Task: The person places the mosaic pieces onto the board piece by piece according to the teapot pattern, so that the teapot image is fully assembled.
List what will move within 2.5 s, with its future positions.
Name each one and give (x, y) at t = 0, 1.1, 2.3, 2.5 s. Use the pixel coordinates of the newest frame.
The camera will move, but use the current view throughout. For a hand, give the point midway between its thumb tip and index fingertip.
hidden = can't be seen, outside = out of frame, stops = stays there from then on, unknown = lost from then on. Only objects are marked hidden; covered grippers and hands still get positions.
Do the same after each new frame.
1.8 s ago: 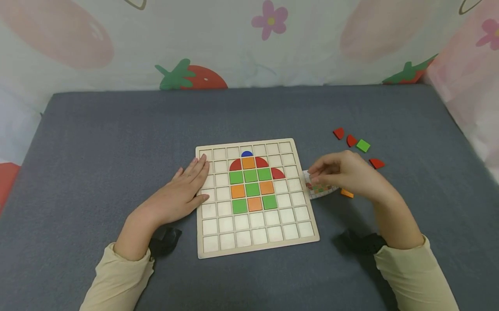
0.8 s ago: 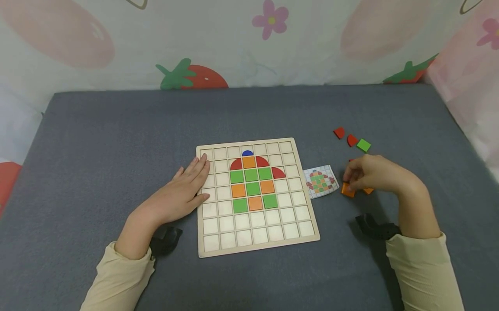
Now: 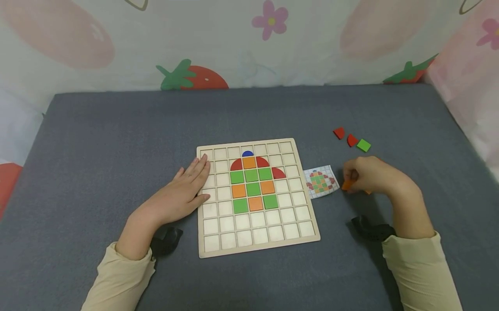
orange square tile: (348, 184) (342, 171) (285, 197) (270, 204)
right hand: (338, 185) (332, 174) (280, 198) (266, 203)

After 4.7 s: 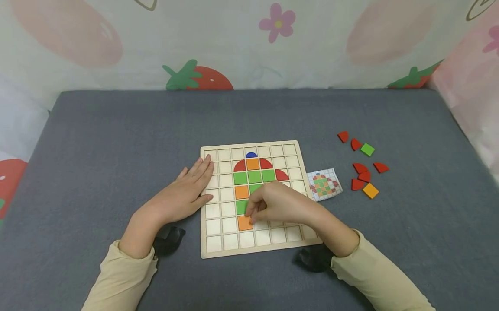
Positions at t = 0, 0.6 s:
right hand: (247, 216) (255, 205)

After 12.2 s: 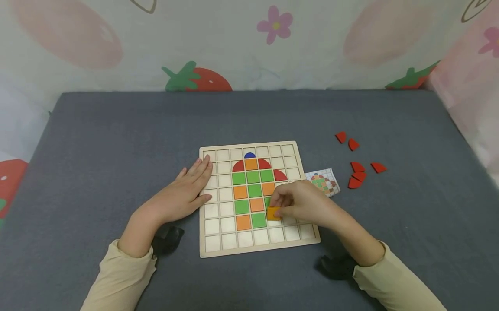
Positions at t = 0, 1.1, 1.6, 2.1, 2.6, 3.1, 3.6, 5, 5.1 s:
red quarter-circle tile: (357, 167) (357, 167) (357, 167) hidden hidden hidden (356, 166) (341, 160) (337, 160)
right hand: (269, 209) (270, 213) (275, 206) (304, 178) (325, 166) (341, 165) (348, 165) (332, 159) (328, 160)

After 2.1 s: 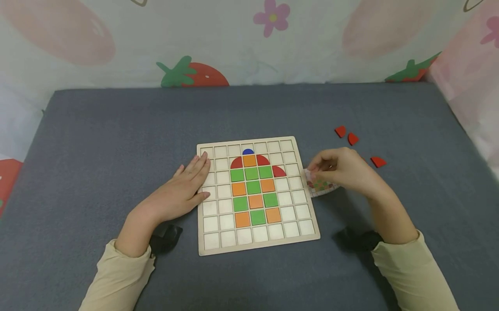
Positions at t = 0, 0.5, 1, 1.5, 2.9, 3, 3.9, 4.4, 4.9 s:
red quarter-circle tile: hidden hidden hidden (356, 161) (340, 155) (336, 156) (309, 171) (298, 181) (296, 183)
right hand: (303, 174) (324, 162) (340, 161) (348, 160) (332, 155) (328, 156) (302, 169) (293, 178) (291, 180)

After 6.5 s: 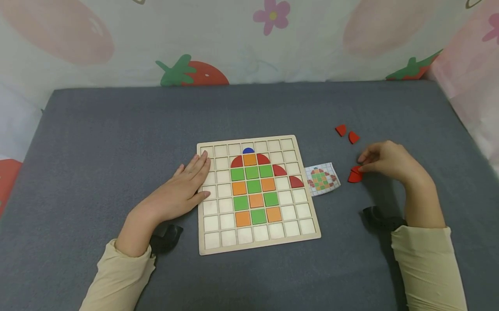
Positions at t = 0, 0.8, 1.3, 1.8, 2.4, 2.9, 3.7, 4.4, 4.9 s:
red quarter-circle tile: (357, 169) (357, 172) (356, 168) (356, 159) (351, 156) (344, 164) (344, 171) (344, 172) (344, 166)
right hand: (348, 166) (347, 171) (344, 169) (344, 162) (339, 159) (334, 166) (335, 169) (335, 170) (338, 166)

